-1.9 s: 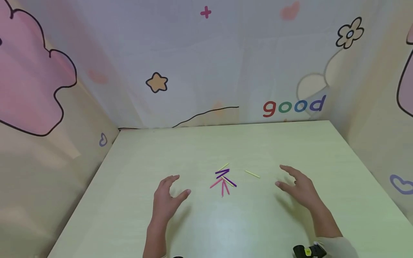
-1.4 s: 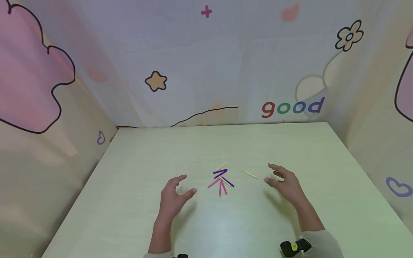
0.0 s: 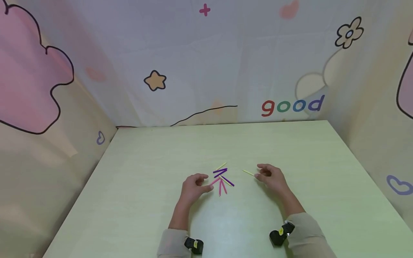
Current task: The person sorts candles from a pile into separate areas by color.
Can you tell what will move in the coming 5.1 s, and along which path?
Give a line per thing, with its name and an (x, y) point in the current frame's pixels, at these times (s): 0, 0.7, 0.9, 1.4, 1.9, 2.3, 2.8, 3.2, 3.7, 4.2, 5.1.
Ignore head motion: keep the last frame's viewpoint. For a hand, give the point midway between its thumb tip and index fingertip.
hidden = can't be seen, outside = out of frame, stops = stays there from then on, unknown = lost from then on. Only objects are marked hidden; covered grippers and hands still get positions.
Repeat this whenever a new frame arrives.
yellow candle: (250, 173) (250, 173) (250, 173) (251, 172) (251, 171) (250, 171) (249, 163) (247, 158) (244, 150) (236, 150) (236, 151)
right hand: (256, 168) (255, 172) (255, 172) (255, 172) (256, 171) (255, 170) (253, 163) (252, 157) (248, 150) (241, 149) (242, 151)

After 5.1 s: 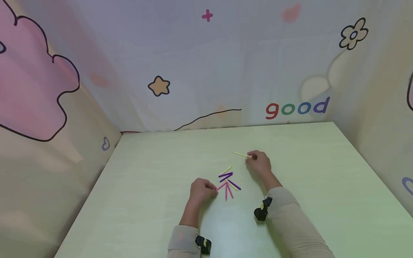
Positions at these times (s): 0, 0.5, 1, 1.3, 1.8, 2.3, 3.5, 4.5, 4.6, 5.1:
right hand: (246, 154) (246, 159) (248, 165) (247, 169) (246, 177) (244, 179) (240, 183) stops

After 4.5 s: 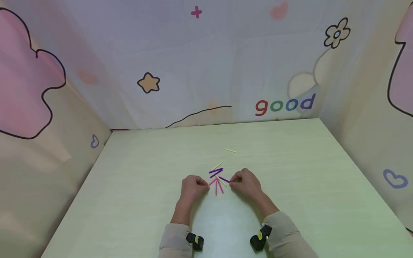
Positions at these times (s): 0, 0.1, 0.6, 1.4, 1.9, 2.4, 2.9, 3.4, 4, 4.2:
pink candle: (212, 182) (211, 183) (211, 180) (206, 176) (195, 175) (184, 172) (179, 168) (181, 172) stops
left hand: (210, 183) (210, 183) (207, 180) (203, 176) (193, 174) (182, 173) (178, 169) (180, 171) stops

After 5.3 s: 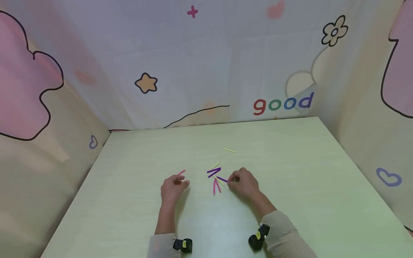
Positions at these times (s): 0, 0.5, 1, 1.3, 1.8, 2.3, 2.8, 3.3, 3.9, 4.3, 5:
purple candle: (223, 179) (223, 180) (223, 180) (223, 179) (223, 180) (223, 179) (223, 180) (224, 179) (225, 174) (234, 172) (245, 169)
left hand: (190, 176) (200, 178) (207, 176) (209, 174) (213, 176) (217, 184) (212, 185) (209, 186) stops
right hand: (230, 179) (229, 179) (230, 179) (230, 179) (230, 179) (230, 179) (230, 179) (231, 178) (233, 173) (241, 173) (250, 170)

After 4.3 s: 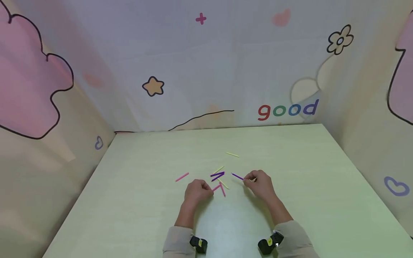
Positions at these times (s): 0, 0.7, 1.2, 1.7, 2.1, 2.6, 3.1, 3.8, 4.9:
purple candle: (238, 176) (249, 173) (257, 172) (268, 172) (272, 173) stops
right hand: (245, 177) (254, 174) (262, 173) (272, 174) (276, 174) (276, 176) (275, 176) (273, 172) (249, 170)

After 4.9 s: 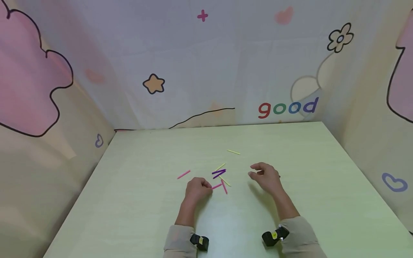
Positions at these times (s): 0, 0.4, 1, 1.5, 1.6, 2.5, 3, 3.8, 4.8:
pink candle: (216, 186) (216, 186) (215, 187) (216, 187) (216, 188) (217, 187) (215, 185) (212, 184) (196, 179)
left hand: (213, 185) (213, 185) (212, 186) (213, 186) (213, 185) (213, 186) (212, 184) (210, 183) (195, 179)
right hand: (250, 167) (242, 169) (231, 171) (229, 172) (229, 172) (228, 179) stops

